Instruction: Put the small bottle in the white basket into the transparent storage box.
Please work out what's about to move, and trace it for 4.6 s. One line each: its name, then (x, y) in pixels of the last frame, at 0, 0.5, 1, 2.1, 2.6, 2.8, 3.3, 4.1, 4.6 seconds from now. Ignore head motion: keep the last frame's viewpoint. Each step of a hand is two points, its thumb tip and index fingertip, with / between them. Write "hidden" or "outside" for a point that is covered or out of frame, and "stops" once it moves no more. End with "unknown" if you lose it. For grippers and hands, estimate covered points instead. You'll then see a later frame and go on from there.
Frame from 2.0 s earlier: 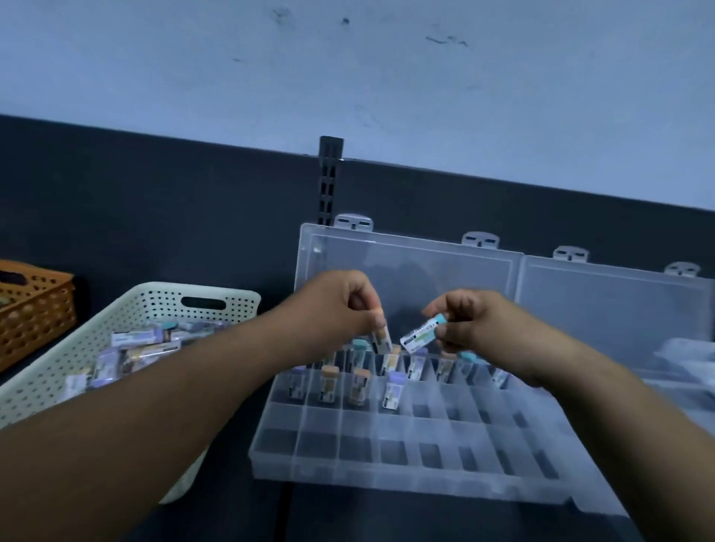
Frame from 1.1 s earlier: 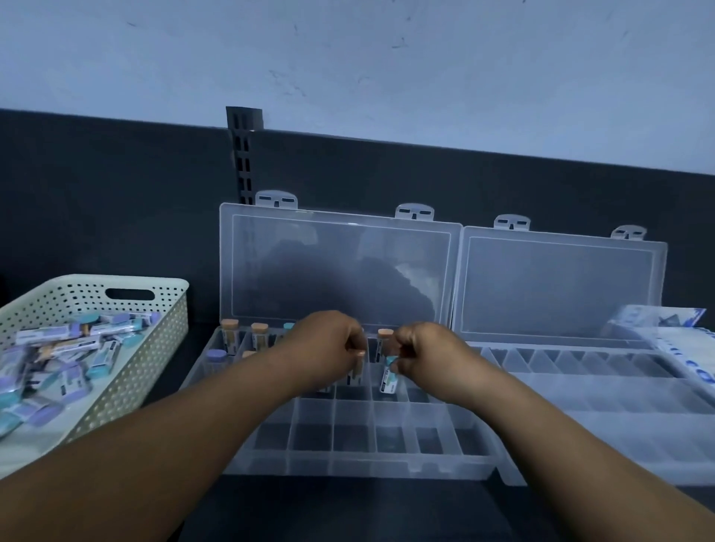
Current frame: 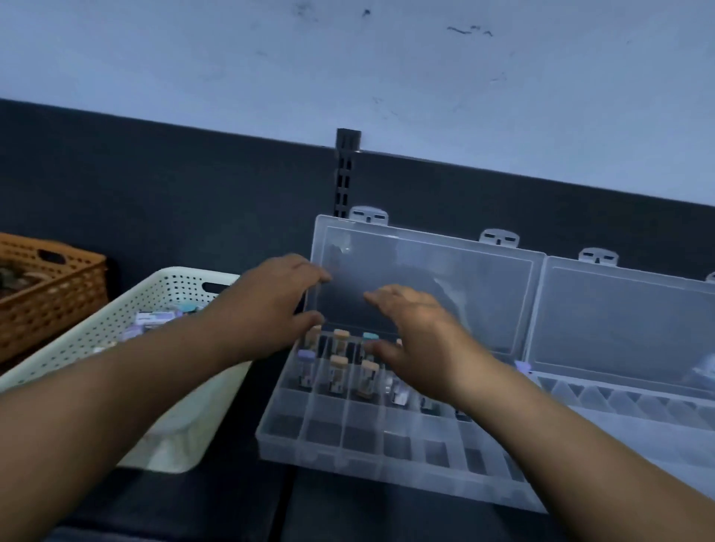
small purple-capped bottle: hidden hidden hidden (238, 310) (436, 325) (483, 347) (501, 385) (489, 401) (491, 401)
small teal-capped bottle: hidden hidden (182, 348) (264, 297) (471, 330) (522, 360) (545, 399) (534, 411) (529, 408)
left hand: (326, 315)/(333, 273) (165, 338)/(176, 299) (145, 386)/(166, 370) (248, 309)/(240, 293) (439, 320)/(434, 317) (488, 334)/(485, 341) (519, 378)/(511, 377) (507, 394)/(497, 384) (423, 344)/(419, 288)
right hand: (362, 337)/(361, 285) (187, 338)/(194, 278) (189, 366)/(174, 343) (283, 289)/(268, 292) (478, 324)/(480, 326) (519, 344)/(520, 351) (536, 384)/(536, 386) (526, 397)/(512, 371) (443, 352)/(436, 301)

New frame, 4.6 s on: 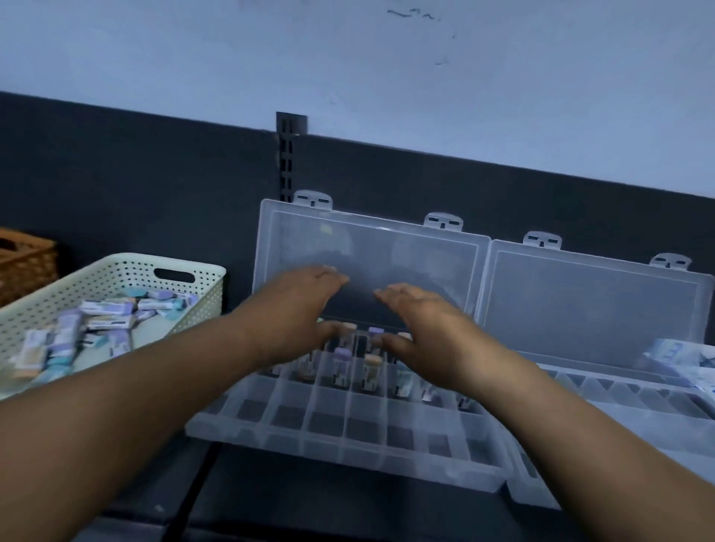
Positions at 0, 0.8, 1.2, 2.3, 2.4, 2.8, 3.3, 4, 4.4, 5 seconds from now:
small teal-capped bottle: hidden hidden hidden (198, 330) (210, 342) (219, 381) stops
small purple-capped bottle: hidden hidden hidden (237, 328) (246, 341) (251, 379) (253, 390) stops
left hand: (351, 323)/(353, 269) (67, 333)/(88, 301) (51, 380)/(70, 361) (204, 323)/(205, 320) (213, 335)/(215, 332) (211, 365)/(226, 365) (209, 371)/(230, 367) (136, 310)/(159, 281) (41, 337)/(75, 300) (46, 341)/(77, 307)
right hand: (370, 330)/(370, 282) (80, 329)/(101, 295) (74, 356)/(100, 342) (224, 314)/(217, 318) (233, 326)/(226, 325) (243, 363)/(244, 366) (242, 380)/(256, 376) (163, 324)/(166, 286) (70, 341)/(80, 296) (90, 345)/(99, 309)

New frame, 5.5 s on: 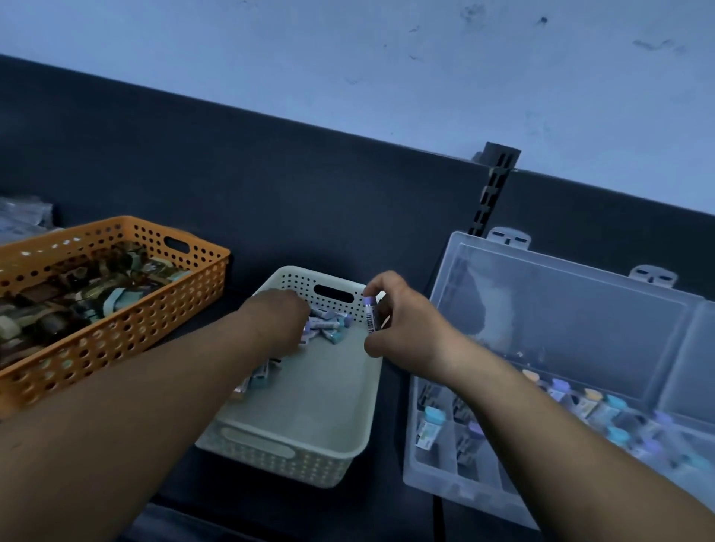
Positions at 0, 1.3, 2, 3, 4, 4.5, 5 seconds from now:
small purple-capped bottle: hidden (499, 424) (476, 444) (492, 447) stops
small purple-capped bottle: (370, 314) (558, 451) (537, 466) stops
small purple-capped bottle: hidden hidden hidden hidden (314, 306) (323, 292) (483, 295)
left hand: (305, 327)/(300, 322) (552, 430)/(560, 430) (525, 445)/(532, 449) (384, 325)/(384, 299) (308, 343)/(314, 334) (303, 335)/(319, 326) (416, 299)/(434, 288)
right hand: (369, 340)/(364, 303) (579, 442)/(592, 458) (557, 461)/(550, 448) (444, 372)/(430, 328) (319, 316)/(324, 313) (347, 293)/(333, 294) (470, 315)/(455, 273)

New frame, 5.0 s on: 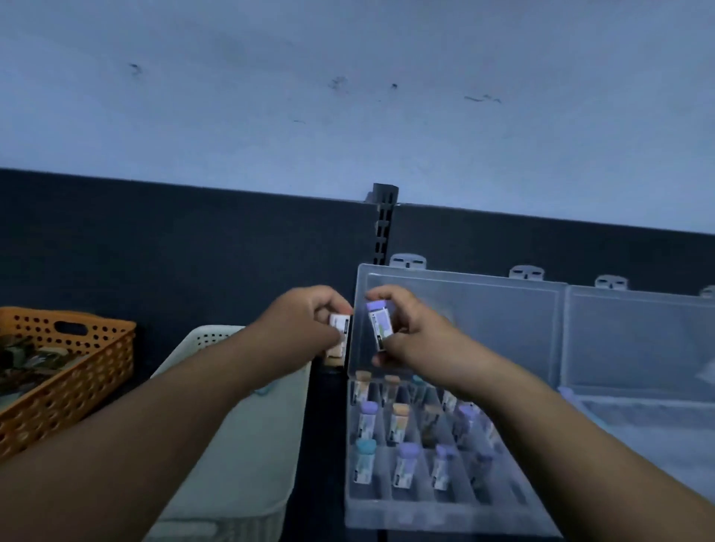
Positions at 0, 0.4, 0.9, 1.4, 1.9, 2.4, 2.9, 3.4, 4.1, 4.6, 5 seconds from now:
small orange-capped bottle: (337, 339) (491, 393) (543, 463) (521, 481) stops
small purple-capped bottle: (380, 324) (522, 395) (567, 461) (551, 480) (557, 484) stops
small teal-capped bottle: hidden hidden hidden hidden hidden hidden hidden hidden (225, 448) (424, 372) (587, 403)
small teal-capped bottle: hidden hidden hidden hidden hidden hidden hidden hidden (279, 379) (449, 357) (602, 404)
left hand: (332, 339)/(346, 325) (496, 380)/(502, 380) (552, 443)/(568, 442) (531, 457)/(542, 457) (533, 466)/(536, 446) (393, 395)/(394, 359) (201, 420)/(214, 397) (179, 429)/(208, 397) (222, 446)/(222, 439) (403, 358)/(406, 354) (547, 380)/(557, 380)
right hand: (383, 343)/(360, 307) (522, 373)/(525, 389) (575, 446)/(584, 458) (557, 466)/(548, 462) (564, 469)/(544, 435) (447, 411)/(423, 362) (209, 444)/(210, 407) (203, 434)/(210, 433) (298, 374)/(300, 370) (442, 349)/(422, 341) (577, 399)/(568, 385)

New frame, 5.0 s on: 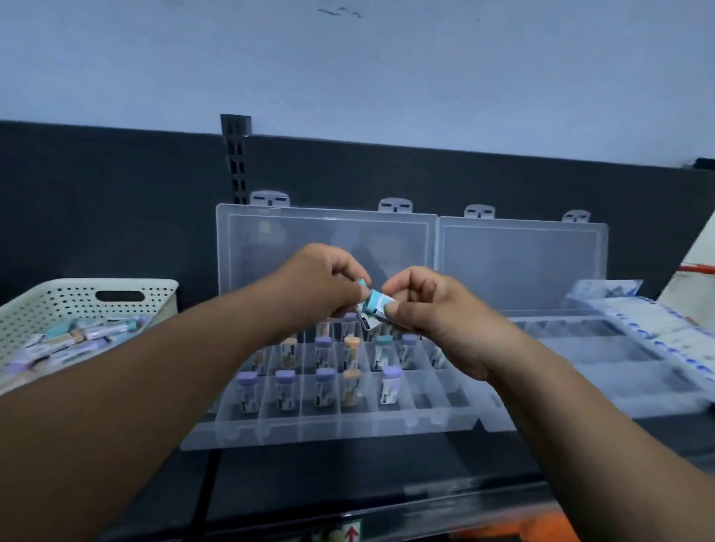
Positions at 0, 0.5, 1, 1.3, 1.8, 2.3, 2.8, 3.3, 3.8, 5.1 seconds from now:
small teal-capped bottle: (365, 307) (445, 351) (433, 379) (432, 386) (433, 390) (438, 394) hidden hidden hidden hidden
small teal-capped bottle: (382, 307) (476, 345) (470, 380) (464, 382) (468, 386) (470, 397) hidden hidden hidden hidden
small teal-capped bottle: hidden hidden hidden hidden hidden hidden hidden hidden (120, 323) (257, 322)
left hand: (362, 295)/(367, 293) (434, 333)/(445, 334) (426, 363)/(435, 357) (427, 371)/(436, 361) (436, 371)/(437, 347) (314, 309)/(313, 265) (37, 328)/(40, 274) (82, 340)/(84, 339) (99, 350)/(98, 334) (236, 307)/(235, 310)
right hand: (384, 308)/(376, 297) (463, 334)/(458, 326) (458, 372)/(464, 368) (455, 375)/(463, 371) (452, 368)/(464, 361) (361, 329)/(351, 271) (104, 347)/(108, 287) (105, 333)/(114, 326) (135, 311)/(135, 314) (260, 315)/(262, 316)

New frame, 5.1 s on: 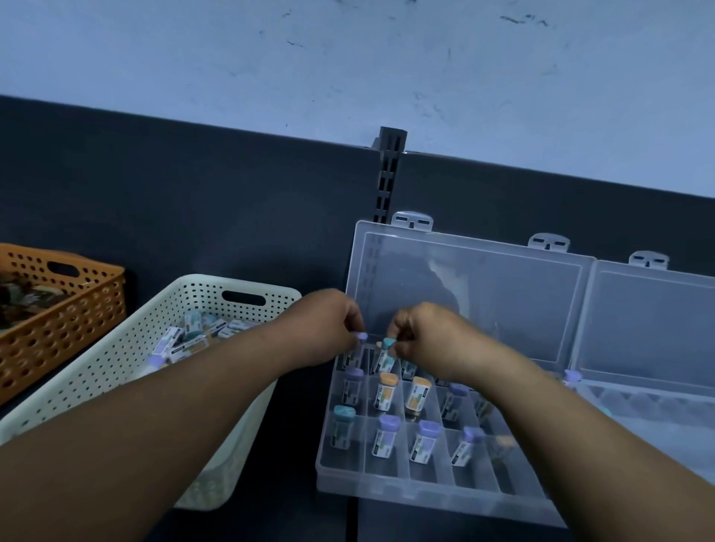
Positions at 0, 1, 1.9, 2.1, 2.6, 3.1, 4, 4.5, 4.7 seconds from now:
small purple-capped bottle: (354, 350) (351, 358) (342, 372) (342, 372) (342, 372) (342, 372) hidden hidden hidden
small orange-capped bottle: hidden hidden hidden hidden hidden (221, 302) (422, 348) (426, 364) (423, 368)
small teal-capped bottle: hidden hidden (236, 339) (236, 339) (241, 319) (248, 297) (466, 347) (459, 369) (457, 372)
left hand: (366, 336)/(365, 339) (357, 360)/(360, 354) (231, 313)/(236, 301) (214, 344)/(219, 332) (209, 349)/(216, 331) (231, 297)/(227, 298) (428, 327)/(432, 327) (432, 353)/(437, 355) (423, 361)/(433, 361)
right hand: (389, 348)/(391, 349) (392, 360)/(382, 356) (258, 325)/(259, 301) (237, 325)/(240, 311) (248, 337)/(251, 331) (260, 296)/(259, 302) (464, 334)/(470, 336) (458, 359)/(459, 362) (456, 366)/(454, 366)

